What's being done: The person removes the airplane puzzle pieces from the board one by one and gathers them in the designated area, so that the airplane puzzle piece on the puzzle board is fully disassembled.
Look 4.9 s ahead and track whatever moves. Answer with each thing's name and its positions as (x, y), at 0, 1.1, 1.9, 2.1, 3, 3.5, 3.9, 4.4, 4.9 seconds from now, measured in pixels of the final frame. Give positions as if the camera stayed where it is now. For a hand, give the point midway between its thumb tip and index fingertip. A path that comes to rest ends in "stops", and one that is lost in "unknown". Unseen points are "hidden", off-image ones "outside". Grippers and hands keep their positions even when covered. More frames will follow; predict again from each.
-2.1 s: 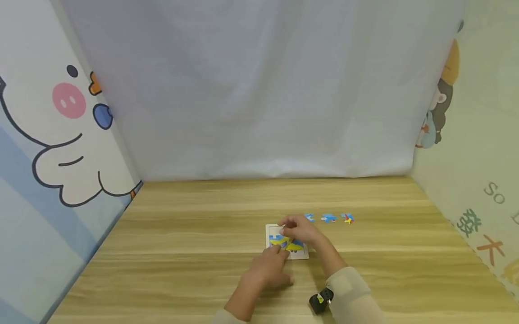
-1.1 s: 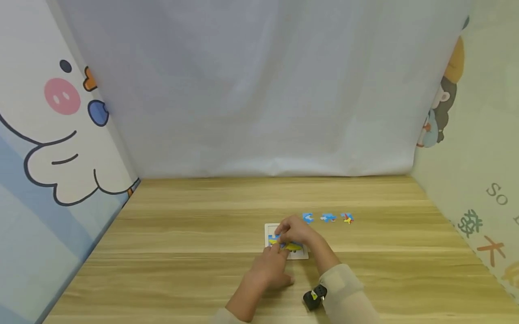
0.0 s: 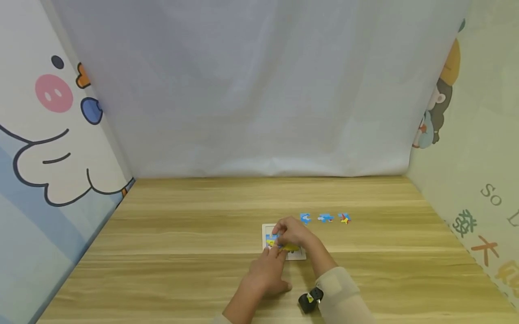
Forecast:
blue and yellow puzzle piece: (272, 240) (273, 237) (286, 232) (293, 231) (311, 229) stops
right hand: (271, 234) (271, 228) (285, 224) (291, 223) (308, 220) (307, 222) (306, 222) (305, 220) (294, 222)

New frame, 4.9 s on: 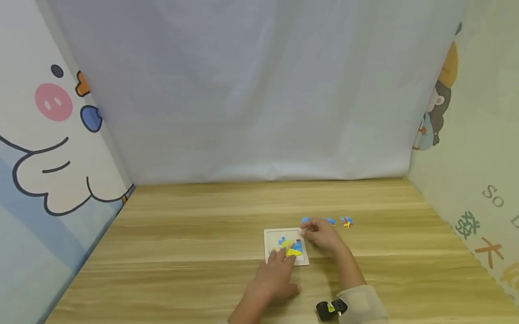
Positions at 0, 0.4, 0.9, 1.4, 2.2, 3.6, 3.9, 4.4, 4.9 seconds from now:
mostly yellow puzzle piece with blue tabs: (285, 243) (285, 243) (283, 242) (283, 243) (283, 240) (309, 236) (315, 234) (329, 235) (333, 235)
left hand: (292, 266) (296, 268) (294, 269) (295, 270) (295, 271) (299, 270) (302, 269) stops
right hand: (296, 227) (285, 232) (282, 236) (281, 238) (279, 235) (304, 225) (311, 224) (323, 223) (325, 225)

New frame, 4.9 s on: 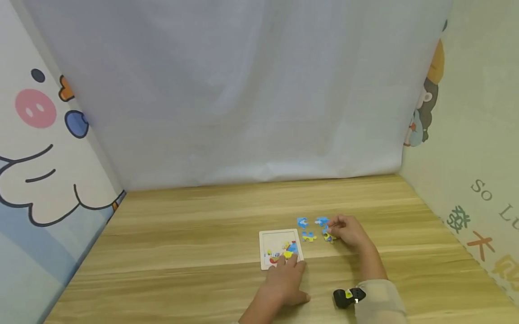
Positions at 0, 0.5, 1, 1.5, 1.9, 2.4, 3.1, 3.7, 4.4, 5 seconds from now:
right hand: (321, 225) (322, 225) (320, 224) (316, 222) (308, 225) (294, 234) (291, 241) (290, 241) (290, 236) (292, 232)

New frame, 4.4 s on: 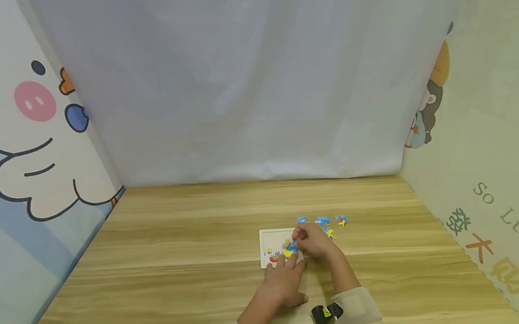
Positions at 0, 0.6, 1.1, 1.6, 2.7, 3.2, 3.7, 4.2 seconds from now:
blue, yellow and red puzzle piece: (291, 245) (293, 239) (310, 240) (324, 238) (351, 237) (349, 235) stops
right hand: (291, 236) (293, 231) (309, 231) (322, 231) (347, 227) (346, 226) (344, 227) (340, 227)

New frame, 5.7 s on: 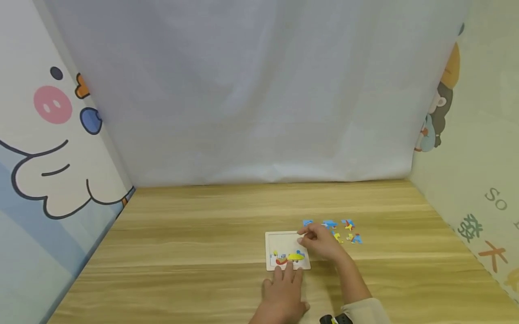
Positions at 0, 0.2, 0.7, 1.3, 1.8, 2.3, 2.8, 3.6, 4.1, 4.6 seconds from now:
white puzzle piece with red patch: (277, 258) (277, 258) (277, 258) (277, 258) (277, 258) (276, 258) (276, 254) (283, 251) (294, 251) (308, 249)
right hand: (294, 232) (290, 232) (280, 236) (275, 244) (274, 248) (274, 247) (273, 244) (279, 239) (292, 239) (303, 238)

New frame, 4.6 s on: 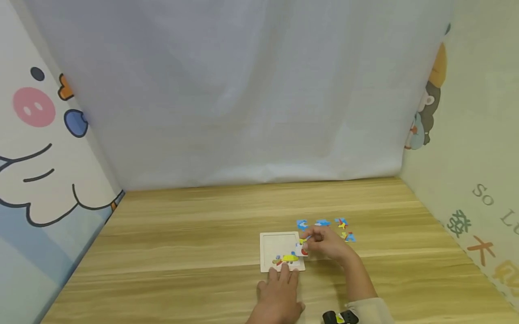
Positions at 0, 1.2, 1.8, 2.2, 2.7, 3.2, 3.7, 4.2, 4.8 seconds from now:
white puzzle piece with red patch: (302, 249) (311, 257) (310, 258) stops
right hand: (297, 238) (305, 247) (305, 248) (303, 250) (306, 251) (305, 246) (295, 238) (281, 240) (272, 249)

